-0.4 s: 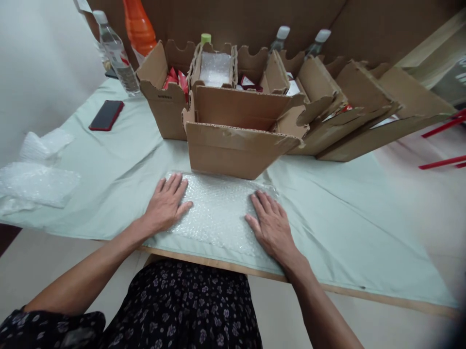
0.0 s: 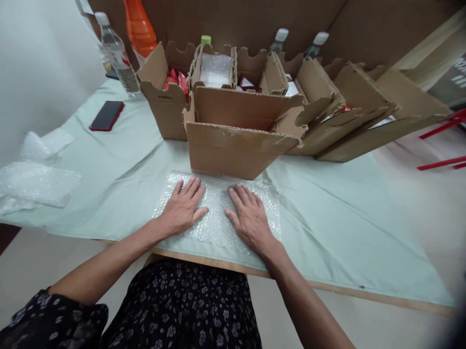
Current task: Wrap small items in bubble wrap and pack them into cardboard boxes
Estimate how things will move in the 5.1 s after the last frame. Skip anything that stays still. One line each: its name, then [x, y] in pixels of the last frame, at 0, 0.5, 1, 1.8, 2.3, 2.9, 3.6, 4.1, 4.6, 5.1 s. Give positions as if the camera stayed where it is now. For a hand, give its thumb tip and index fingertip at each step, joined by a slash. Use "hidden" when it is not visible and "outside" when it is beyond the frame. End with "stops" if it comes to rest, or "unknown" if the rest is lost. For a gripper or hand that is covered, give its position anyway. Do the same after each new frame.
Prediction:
clear bubble wrap sheet: [218, 212] [220, 214] [219, 216] [218, 216] [219, 210] [217, 203] [217, 196] [218, 197] [215, 197] [216, 207]
left hand: [205, 206]/[204, 186] [176, 208]/[178, 189] [170, 250]/[175, 224] [170, 240]/[175, 228] [162, 220]/[168, 216] [162, 198]/[160, 200] [168, 184]/[164, 187] [168, 183]/[162, 179] [165, 186]/[156, 187] [160, 187]/[155, 190]
right hand: [229, 208]/[230, 190] [268, 229]/[270, 213] [256, 268]/[266, 244] [264, 259]/[259, 249] [274, 248]/[266, 245] [277, 232]/[275, 233] [267, 210]/[270, 218] [268, 213]/[272, 221] [260, 196]/[265, 190] [259, 208]/[263, 205]

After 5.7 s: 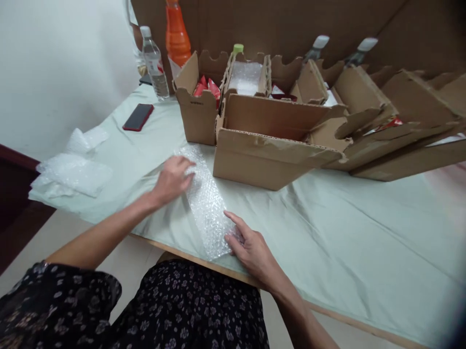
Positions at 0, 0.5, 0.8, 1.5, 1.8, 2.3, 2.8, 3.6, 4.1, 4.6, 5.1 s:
clear bubble wrap sheet: [206, 201] [193, 183] [195, 183] [195, 186] [196, 187] [199, 197] [201, 201] [203, 210] [206, 215] [210, 218] [232, 234]
left hand: [191, 172]/[194, 166] [195, 230]/[194, 196] [192, 215]/[198, 199] [195, 221]/[193, 214] [191, 220]/[194, 217] [190, 226]/[192, 227] [191, 218]/[192, 215] [193, 218]/[193, 211] [198, 212]/[198, 202] [210, 227]/[213, 217] [226, 242]/[234, 229]
right hand: [228, 235]/[221, 214] [217, 207]/[210, 203] [210, 206]/[214, 186] [215, 218]/[205, 214] [215, 221]/[205, 215] [213, 225]/[206, 225] [217, 230]/[209, 222] [211, 235]/[207, 224] [212, 232]/[210, 218] [217, 230]/[214, 223] [231, 237]/[229, 222]

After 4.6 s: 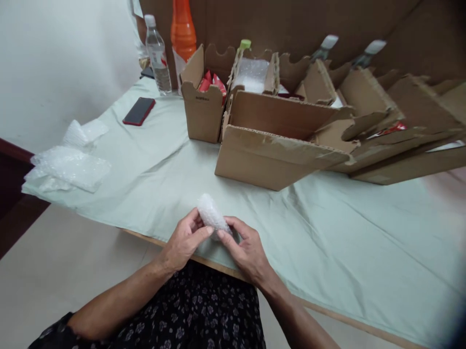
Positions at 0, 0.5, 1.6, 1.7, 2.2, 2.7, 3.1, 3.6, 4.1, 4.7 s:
clear bubble wrap sheet: [213, 217] [235, 233] [352, 125] [311, 132] [294, 141] [294, 141] [297, 184] [335, 195] [240, 166] [218, 176]
open cardboard box with red snack packets: [277, 142] [277, 142] [280, 151] [280, 150] [275, 148] [274, 150] [265, 198] [310, 207] [210, 170] [193, 174]
left hand: [214, 226]/[216, 216] [229, 241]/[237, 229] [235, 155]/[250, 154] [235, 155]/[249, 155] [230, 156]/[249, 134] [246, 160]/[233, 140] [222, 209]/[219, 188] [246, 216]/[241, 178] [175, 177]/[173, 155] [158, 176]/[154, 156]
right hand: [220, 229]/[216, 222] [235, 237]/[232, 222] [365, 137]/[367, 118] [319, 136]/[319, 132] [318, 136]/[317, 133] [287, 168]/[284, 162] [293, 224]/[287, 213] [316, 240]/[321, 232] [224, 206]/[238, 181] [219, 208]/[223, 188]

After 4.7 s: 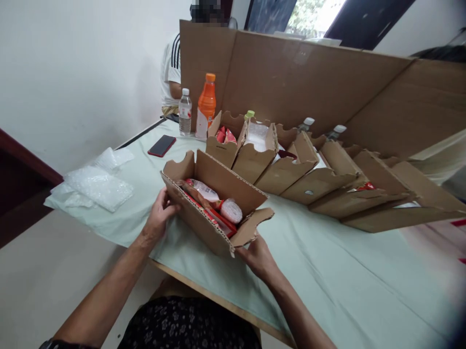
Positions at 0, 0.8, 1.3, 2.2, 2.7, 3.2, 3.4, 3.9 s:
clear bubble wrap sheet: [231, 210] [199, 156] hidden hidden hidden hidden hidden hidden
open cardboard box with red snack packets: [211, 207] [189, 150] [195, 141] [196, 137] [194, 137] stops
left hand: [180, 205]/[177, 186] [183, 180]/[179, 168] [186, 165]/[184, 156] [185, 164]/[186, 153] [183, 163]/[184, 155] [184, 169]/[175, 159] [186, 177]/[176, 170] [220, 219]/[220, 206]
right hand: [229, 240]/[232, 221] [196, 199]/[202, 178] [199, 196]/[201, 180] [219, 149]/[218, 137] [217, 148]/[216, 140] [271, 225]/[275, 214] [300, 234]/[305, 225] [375, 270]/[381, 264]

